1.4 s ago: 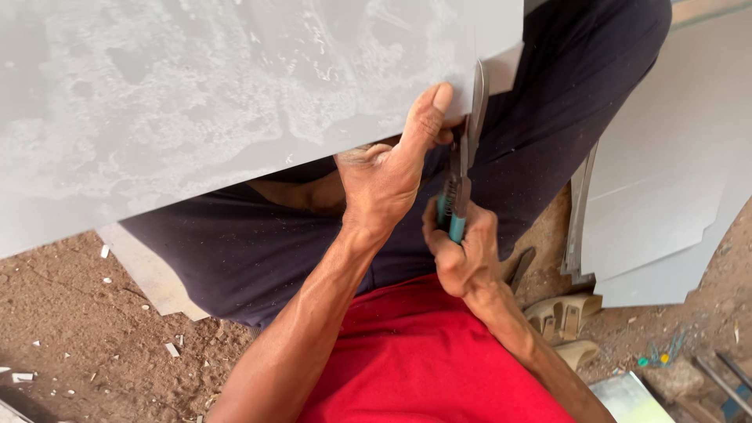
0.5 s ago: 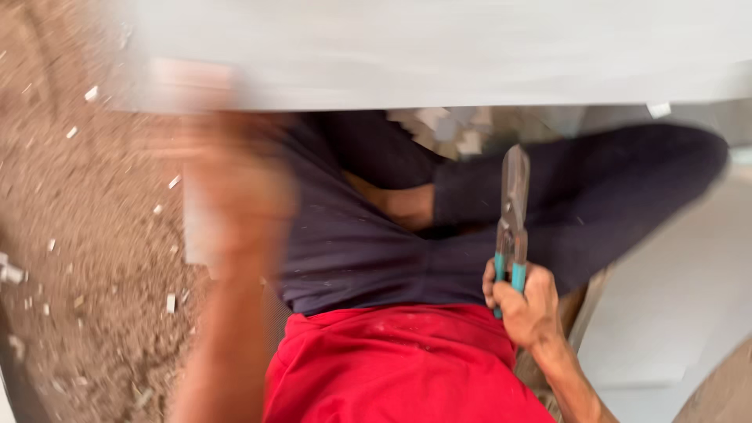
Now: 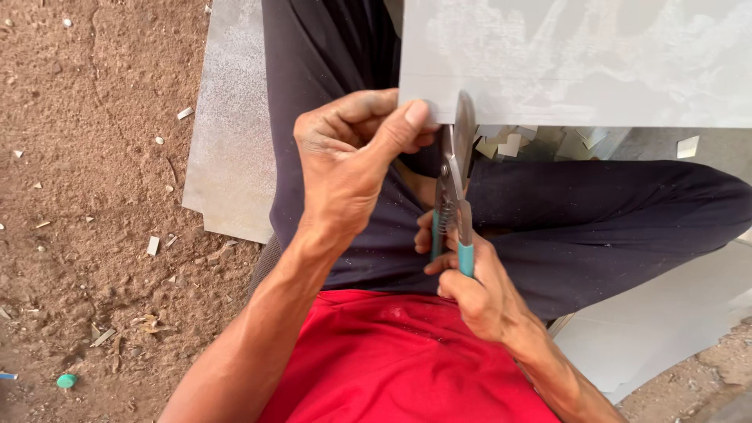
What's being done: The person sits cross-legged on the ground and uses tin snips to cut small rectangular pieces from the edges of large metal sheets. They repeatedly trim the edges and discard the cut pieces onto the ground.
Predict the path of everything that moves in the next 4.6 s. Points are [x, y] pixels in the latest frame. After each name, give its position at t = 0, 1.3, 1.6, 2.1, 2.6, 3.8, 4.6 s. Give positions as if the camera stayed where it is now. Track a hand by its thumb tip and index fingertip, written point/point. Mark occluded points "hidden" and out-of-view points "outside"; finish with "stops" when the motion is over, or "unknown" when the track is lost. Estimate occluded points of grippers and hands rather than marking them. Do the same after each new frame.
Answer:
tin snips with teal handles: [455, 179] [537, 236] [551, 221] [532, 221] [530, 229] [487, 189] [567, 220]
gray metal sheet with white blotches: [582, 59] [399, 40] [407, 47] [407, 36] [401, 32] [613, 99] [433, 25]
left hand: [410, 115]/[415, 106] [572, 158]/[564, 148] [581, 167]/[571, 161] [567, 158]/[555, 147] [331, 44]/[358, 18] [522, 11]/[493, 60] [616, 167]/[607, 156]
right hand: [449, 280]/[423, 225] [501, 304]/[488, 252] [513, 295]/[501, 248] [526, 282]/[522, 277] [507, 287]/[496, 281] [474, 262]/[466, 259] [518, 288]/[511, 239]

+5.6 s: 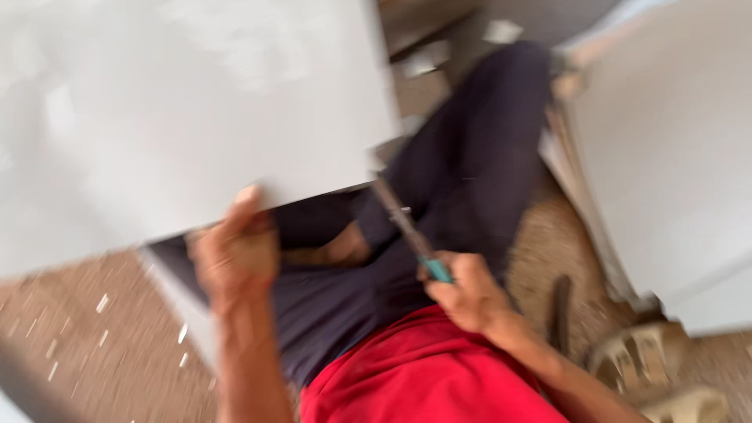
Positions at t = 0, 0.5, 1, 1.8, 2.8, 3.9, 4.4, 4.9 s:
tin snips with teal handles: [404, 221] [475, 306] [497, 214] [311, 237] [315, 211] [416, 185] [451, 218] [424, 213]
gray metal sheet with white blotches: [188, 106] [618, 150] [628, 175] stops
plain gray metal sheet: hidden outside outside [246, 82] [279, 95] [247, 182] [218, 178] [228, 159]
left hand: [264, 187]/[254, 174] [580, 260]/[573, 254] [176, 102]/[128, 94] [189, 240]/[196, 226] [142, 179]/[181, 200] [367, 160]/[370, 151] [371, 137]/[359, 135] [69, 272]/[76, 246]
right hand: [433, 277]/[425, 273] [470, 293]/[457, 296] [477, 274]/[464, 262] [353, 297]/[326, 275] [355, 265]/[354, 263] [418, 251]/[413, 249] [453, 272]/[442, 264] [443, 276]/[433, 276]

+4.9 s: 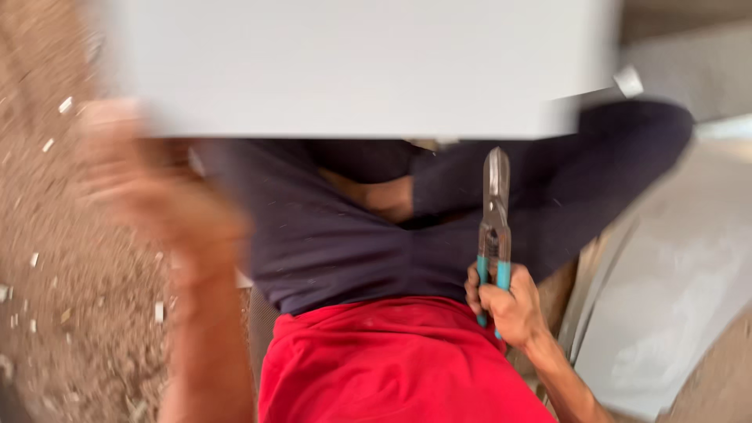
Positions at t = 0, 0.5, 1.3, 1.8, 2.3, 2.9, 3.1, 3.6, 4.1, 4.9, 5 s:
tin snips with teal handles: [495, 223] [430, 182] [455, 194] [532, 202] [535, 199] [511, 221] [457, 201] [419, 171] [432, 177] [526, 206] [524, 206]
plain gray metal sheet: [358, 65] [471, 57] [492, 62] [382, 75] [396, 76] [338, 59] [483, 34] [446, 52] [464, 55] [379, 93] [379, 96]
left hand: [156, 100]/[169, 70] [364, 130]/[372, 125] [362, 23]/[377, 79] [531, 143]/[531, 131] [538, 138]/[534, 132] [335, 116]/[338, 105] [359, 124]/[367, 116] [356, 120]/[358, 122] [344, 8]/[347, 77] [516, 157]/[512, 146] [516, 159]/[512, 148]
right hand: [483, 289]/[469, 284] [437, 273]/[410, 227] [481, 270]/[459, 254] [496, 273]/[481, 229] [510, 250]/[503, 248] [491, 278]/[478, 270] [463, 278]/[443, 256] [429, 256]/[402, 217] [450, 252]/[441, 248] [502, 282]/[486, 238] [503, 280]/[488, 247]

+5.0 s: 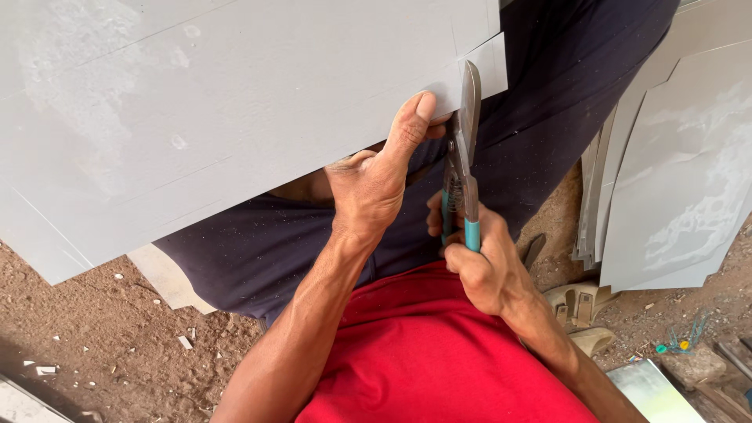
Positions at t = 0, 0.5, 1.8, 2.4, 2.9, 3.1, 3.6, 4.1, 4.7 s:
tin snips with teal handles: [462, 160] [460, 183] [369, 163] [467, 172] [471, 139] [469, 136] [478, 176] [433, 216] [447, 179]
plain gray metal sheet: [229, 100] [197, 95] outside [249, 5] [226, 62] [232, 60] [153, 5] outside [670, 145]
left hand: [424, 117]/[420, 100] [436, 99]/[424, 99] [277, 153]/[283, 146] [372, 78]/[375, 90] [436, 83]/[439, 70] [444, 82]/[445, 69] [438, 92]/[414, 65] [484, 162]/[458, 136] outside
right hand: [456, 253]/[436, 216] [467, 238]/[458, 234] [393, 252]/[385, 240] [448, 257]/[425, 212] [450, 232]/[432, 185] [447, 226]/[433, 210] [470, 228]/[461, 221] [422, 228]/[416, 219] [424, 244]/[406, 228]

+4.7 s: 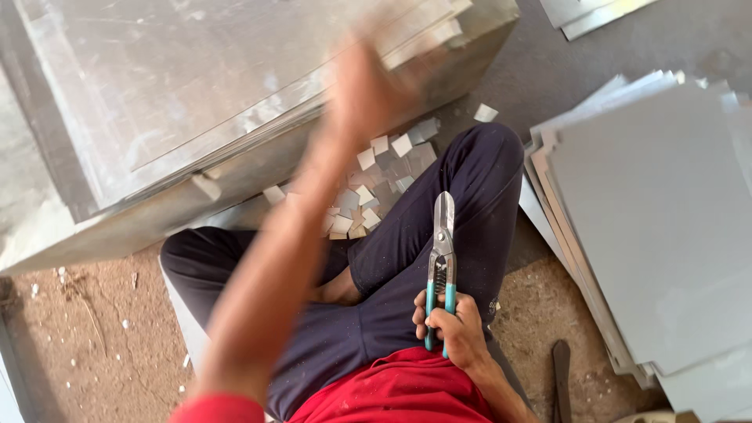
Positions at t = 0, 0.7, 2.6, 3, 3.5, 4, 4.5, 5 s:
tin snips with teal handles: [442, 261] [446, 277] [457, 233] [441, 231] [344, 248] [333, 237] [370, 247] [395, 230]
shiny scratched metal sheet: [217, 65] [217, 65] [361, 24] [361, 39] [379, 68] [392, 98] [397, 117] [279, 234]
left hand: [441, 40]/[401, 48] [494, 220]/[522, 212] [225, 105]/[183, 63] [229, 218]/[222, 218] [247, 240]/[259, 233] [249, 242]/[256, 234] [225, 201]/[251, 206] [345, 198]/[352, 193]
right hand: [435, 317]/[420, 307] [440, 302]/[427, 293] [449, 281]/[433, 273] [446, 290]/[434, 279] [370, 307]/[354, 285] [353, 287]/[348, 276] [395, 288]/[379, 275] [396, 291]/[383, 260]

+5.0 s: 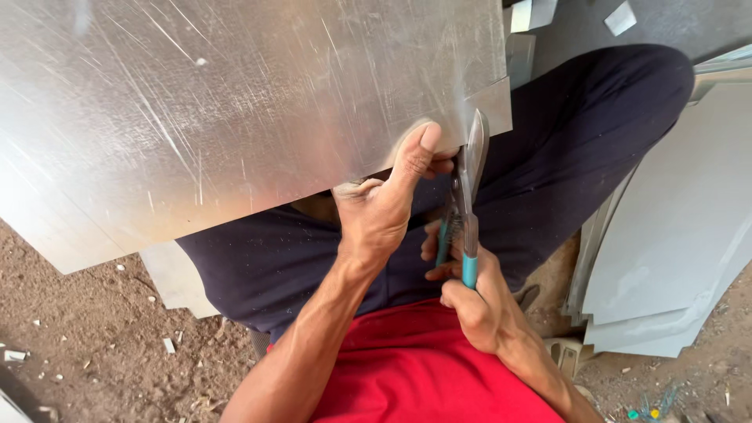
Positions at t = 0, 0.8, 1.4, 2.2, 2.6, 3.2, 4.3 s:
tin snips with teal handles: [464, 200] [460, 205] [425, 211] [393, 180] [463, 200] [491, 170] [433, 196]
shiny scratched metal sheet: [241, 106] [187, 116] [366, 49] [354, 57] [286, 65] [280, 85] [319, 48]
left hand: [426, 140]/[428, 129] [422, 110]/[424, 117] [261, 167]/[274, 152] [273, 146]/[282, 150] [324, 103]/[334, 89] [464, 117]/[465, 102] [191, 160]/[201, 151]
right hand: [451, 287]/[428, 229] [475, 265]/[465, 247] [449, 298]/[426, 267] [416, 258]/[408, 256] [470, 290]/[438, 240] [475, 264]/[457, 223] [444, 267]/[431, 261]

